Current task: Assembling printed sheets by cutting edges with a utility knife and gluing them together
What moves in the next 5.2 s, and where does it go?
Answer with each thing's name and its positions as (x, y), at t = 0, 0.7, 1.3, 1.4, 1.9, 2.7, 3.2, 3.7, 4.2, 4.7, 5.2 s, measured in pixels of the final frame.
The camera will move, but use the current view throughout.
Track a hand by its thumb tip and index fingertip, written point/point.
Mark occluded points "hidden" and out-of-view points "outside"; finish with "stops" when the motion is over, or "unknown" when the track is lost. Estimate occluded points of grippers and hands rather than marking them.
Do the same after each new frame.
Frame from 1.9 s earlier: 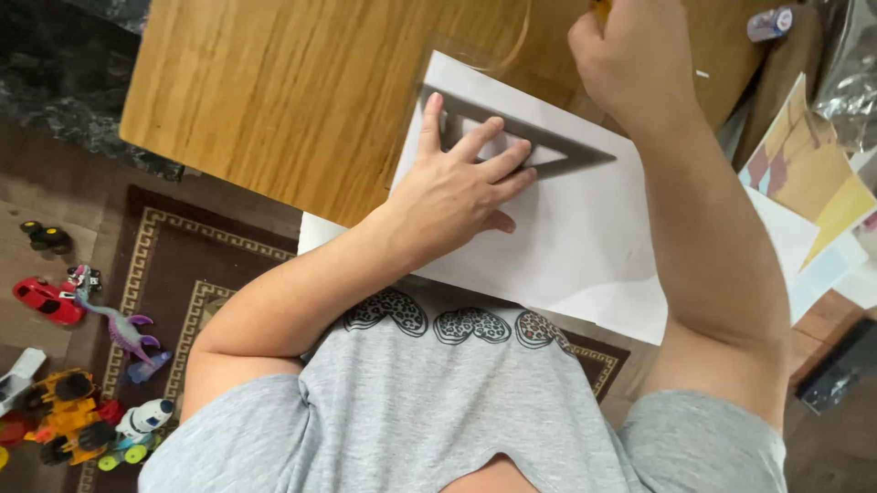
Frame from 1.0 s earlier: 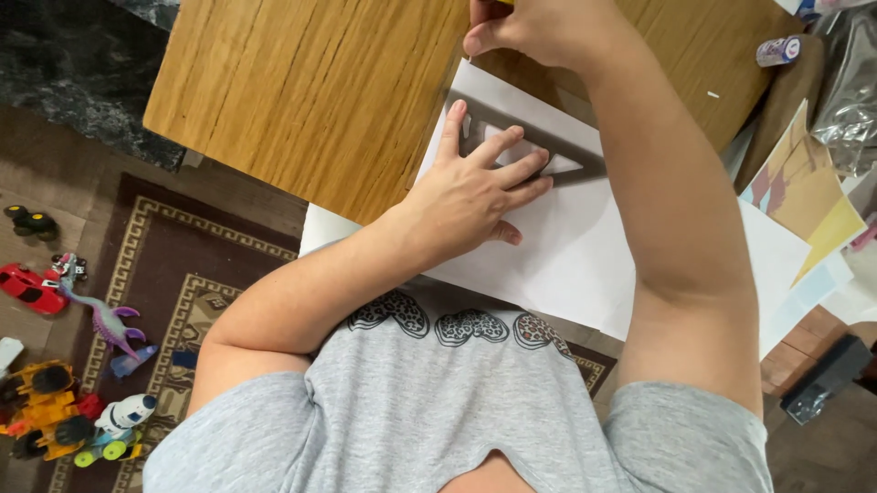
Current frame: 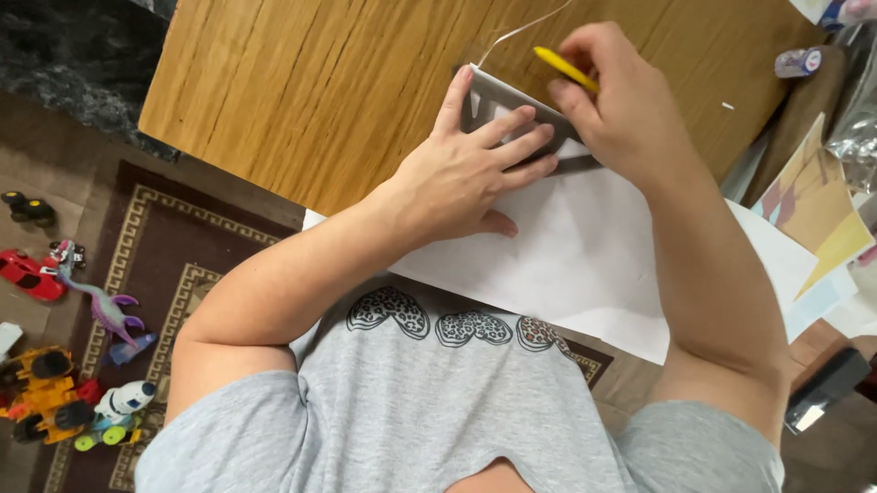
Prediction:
yellow utility knife: (565, 68) (543, 67) (522, 77) (521, 77) (517, 77) (546, 37) (489, 28) (508, 55) (527, 82) (524, 84) (526, 89)
dark triangular set square: (526, 131) (516, 116) (512, 116) (512, 116) (513, 117) (516, 122) (516, 121) (519, 125) (513, 121) stops
right hand: (560, 85)/(565, 61) (571, 94)/(556, 54) (565, 98)/(535, 71) (563, 98)/(535, 73) (556, 94)/(529, 71) (542, 71)/(544, 24) (491, 45)/(501, 45) unknown

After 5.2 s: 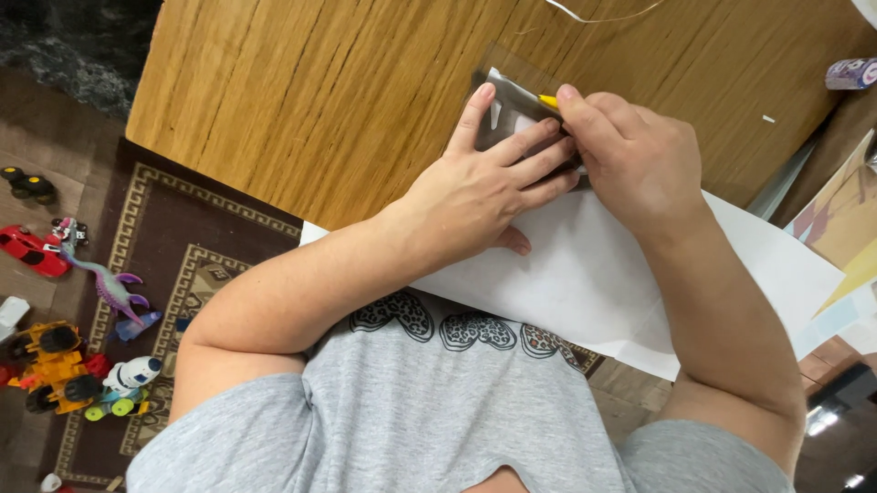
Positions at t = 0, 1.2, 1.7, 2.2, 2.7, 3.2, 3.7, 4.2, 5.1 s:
yellow utility knife: (550, 101) (605, 40) (694, 77) (764, 105) (819, 115) outside (703, 300) (545, 345) (660, 395)
dark triangular set square: (530, 134) (546, 152) (548, 177) (558, 189) (562, 201) (554, 216) (559, 222) (505, 199) (351, 229)
dinosaur and caveman printed sheet: (614, 248) (614, 248) (614, 248) (614, 248) (614, 248) (614, 248) (620, 246) (615, 238) (662, 252)
thin white paper strip: (604, 19) hidden hidden hidden (765, 175) hidden hidden hidden hidden
left hand: (517, 249)/(576, 173) (523, 251)/(573, 180) (522, 252)/(566, 200) (522, 255)/(572, 206) (522, 261)/(571, 215) (540, 253)/(562, 218) (526, 282)/(577, 215) (479, 274)/(505, 198) outside
right hand: (591, 121)/(566, 94) (627, 55)/(639, 37) (504, 18)/(588, 39) (723, 129)/(756, 143) (771, 135)/(823, 136) outside (707, 301)/(705, 260) (540, 339)/(573, 306) (651, 384)/(654, 371)

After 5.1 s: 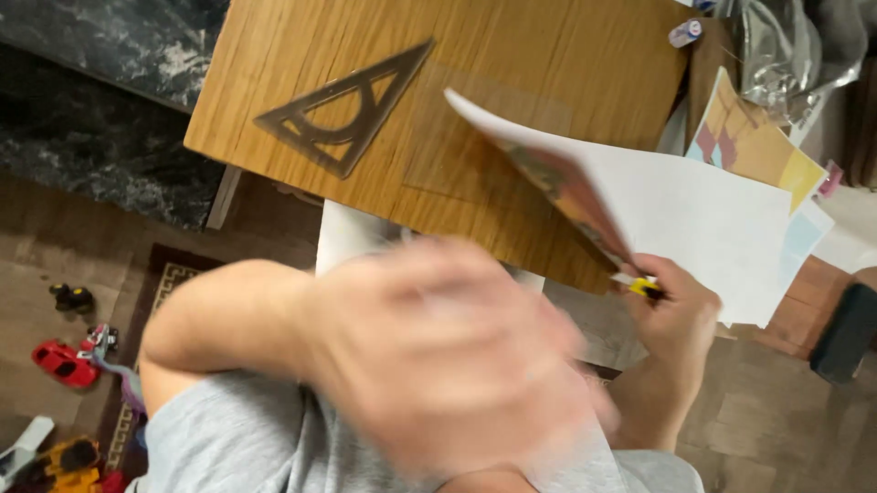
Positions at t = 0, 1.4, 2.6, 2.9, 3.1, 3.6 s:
yellow utility knife: (641, 285) outside (660, 257) (725, 251) (717, 245) (730, 232)
dinosaur and caveman printed sheet: (623, 205) (782, 68) (443, 119) (443, 116) (442, 117) (432, 119)
left hand: (529, 311)/(551, 280) (483, 153)/(447, 84) (251, 115)/(221, 61) (253, 112)/(231, 70) (250, 108)/(238, 94) (229, 100)/(207, 89)
right hand: (630, 278)/(629, 265) outside (631, 263)/(641, 256) (698, 246)/(714, 255) (707, 236)/(701, 250) (696, 231)/(712, 222)

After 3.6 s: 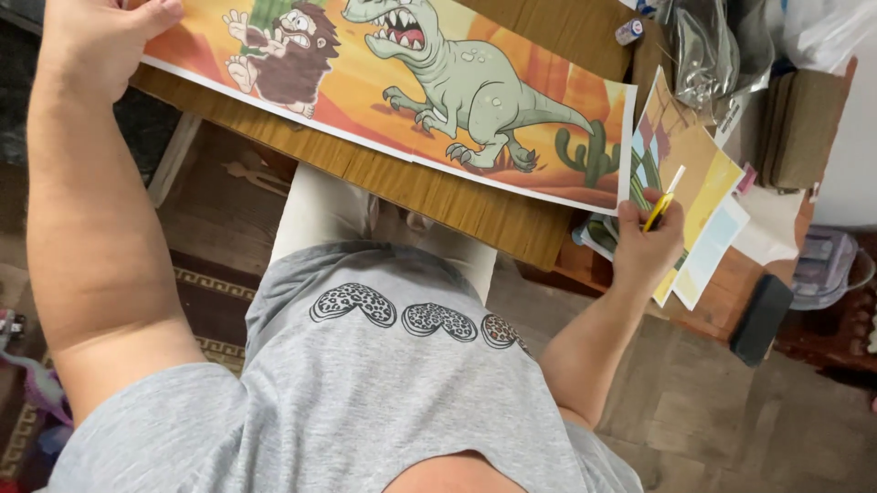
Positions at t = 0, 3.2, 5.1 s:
yellow utility knife: (659, 208) (689, 149) hidden
dinosaur and caveman printed sheet: (391, 68) (427, 88) (536, 163)
sky and desert printed sheet: hidden outside (417, 16)
white glue stick with blue base: hidden (658, 189) (599, 264)
left hand: outside outside outside/(179, 21)
right hand: (630, 207)/(644, 199) (639, 179)/(657, 174) (660, 242)/(615, 221)

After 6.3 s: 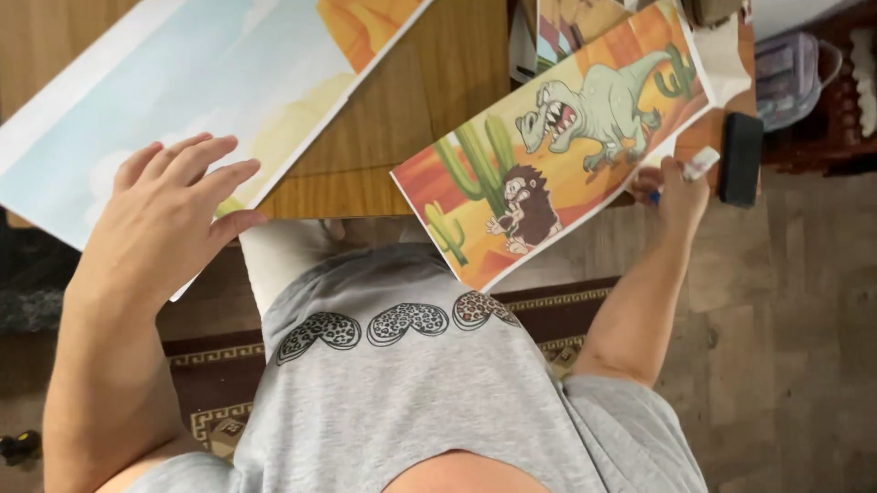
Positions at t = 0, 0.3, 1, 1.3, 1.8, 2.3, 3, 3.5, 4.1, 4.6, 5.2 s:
dinosaur and caveman printed sheet: (555, 148) (563, 140) (523, 126) (493, 99) (336, 72) (323, 66) (353, 76) (345, 78) (350, 89) (353, 92) (345, 91)
sky and desert printed sheet: (206, 103) outside stops
white glue stick with blue base: (692, 168) (700, 150) (693, 105) (683, 107) (490, 119) (461, 133) (414, 150) (382, 109) (353, 105) (356, 118) (356, 135)
left hand: (253, 222)/(248, 170) (282, 202)/(285, 142) (427, 203)/(445, 180) (377, 130)/(391, 125) (68, 31)/(76, 7) (345, 113)/(373, 87) (367, 102)/(344, 115) (353, 103)/(323, 121) (379, 98)/(347, 113) (372, 104)/(356, 115) (373, 103)/(359, 114)
right hand: (665, 162)/(657, 169) (679, 144)/(671, 152) (657, 106)/(665, 107) (657, 95)/(663, 100) (445, 115)/(479, 112) (429, 135)/(451, 127) (407, 170)/(417, 136) (373, 118)/(381, 102) (335, 112)/(358, 104) (338, 126)/(356, 118) (337, 146)/(356, 134)

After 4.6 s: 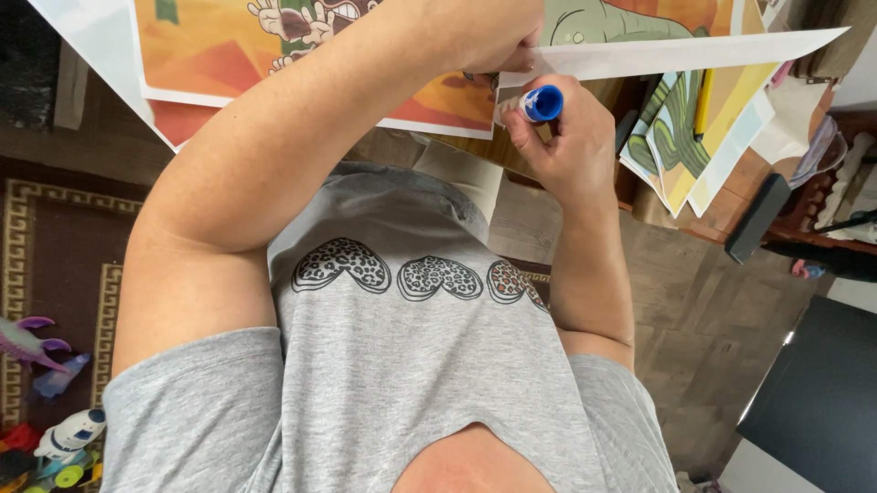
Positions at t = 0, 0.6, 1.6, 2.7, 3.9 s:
dinosaur and caveman printed sheet: (493, 30) (489, 28) (424, 37) (428, 31) (431, 34)
white glue stick with blue base: (533, 105) (525, 125) (618, 158) (487, 189) (738, 152)
left hand: (511, 57)/(495, 69) (520, 63)/(500, 70) (477, 100)/(527, 37) (477, 63)/(519, 32) (86, 18)/outside
right hand: (511, 108)/(529, 102) (501, 131)/(521, 120) (573, 168)/(584, 147) (480, 200)/(499, 180) (738, 159)/(723, 145)

